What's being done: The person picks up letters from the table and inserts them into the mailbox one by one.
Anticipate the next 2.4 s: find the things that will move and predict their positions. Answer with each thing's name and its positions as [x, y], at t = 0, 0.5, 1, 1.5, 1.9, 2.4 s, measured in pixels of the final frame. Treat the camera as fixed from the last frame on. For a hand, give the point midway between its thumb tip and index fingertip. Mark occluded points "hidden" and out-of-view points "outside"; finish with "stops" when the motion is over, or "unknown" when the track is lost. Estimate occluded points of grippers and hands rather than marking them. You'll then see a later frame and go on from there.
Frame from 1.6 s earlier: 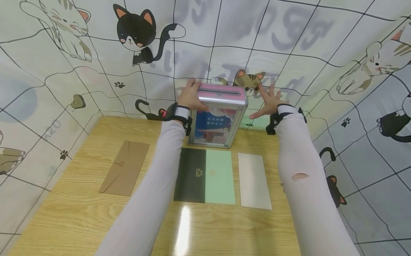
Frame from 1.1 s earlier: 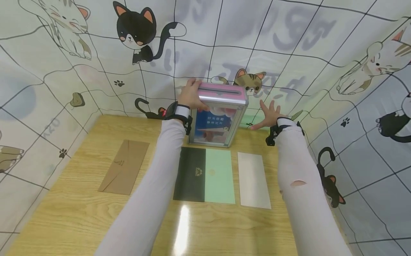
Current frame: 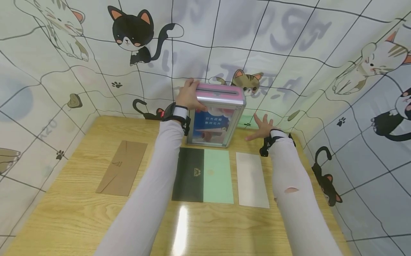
right hand: [253, 125] [251, 133] [250, 139] [249, 145] [249, 149] [249, 152]

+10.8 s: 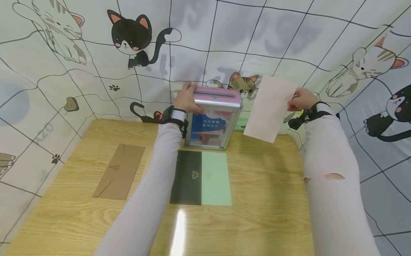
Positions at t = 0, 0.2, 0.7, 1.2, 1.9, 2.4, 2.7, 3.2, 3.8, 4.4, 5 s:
pale pinkish-white envelope: [270, 110] [270, 110] [274, 97] [280, 79] [282, 63] [272, 56] [264, 54] [250, 51] [237, 55] [228, 64] [222, 77]
right hand: [290, 101] [289, 101] [295, 90] [301, 71] [307, 57] [294, 53] [285, 52] [270, 49] [257, 52] [247, 58] [242, 67]

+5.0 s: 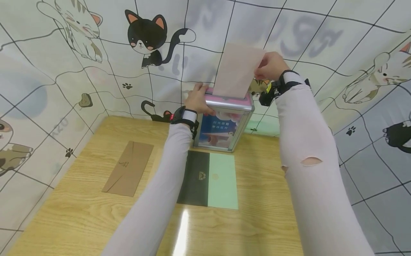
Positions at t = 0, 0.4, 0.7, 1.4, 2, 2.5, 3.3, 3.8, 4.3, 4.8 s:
pale pinkish-white envelope: [235, 78] [233, 85] [229, 93] hidden hidden hidden hidden hidden hidden hidden
right hand: [256, 69] [252, 79] [246, 87] [240, 89] [234, 103] [233, 102] unknown

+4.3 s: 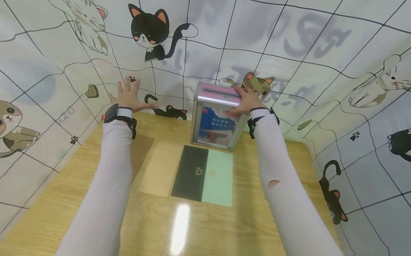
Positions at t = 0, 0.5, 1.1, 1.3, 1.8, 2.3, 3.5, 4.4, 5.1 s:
left hand: [150, 91] [139, 93] [138, 100] [137, 101] [136, 108] [133, 113] [137, 132] [139, 145] [139, 149]

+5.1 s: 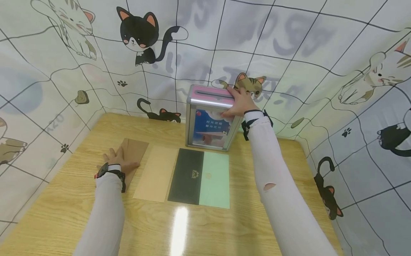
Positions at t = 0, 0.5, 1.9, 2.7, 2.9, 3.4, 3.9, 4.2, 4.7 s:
brown kraft envelope: [124, 164] [124, 164] [121, 161] [117, 155] [116, 154] [118, 150] [122, 136] [122, 127] [126, 113]
left hand: [133, 154] [133, 155] [126, 156] [115, 150] [115, 147] [116, 143] [116, 131] [113, 119] [112, 106]

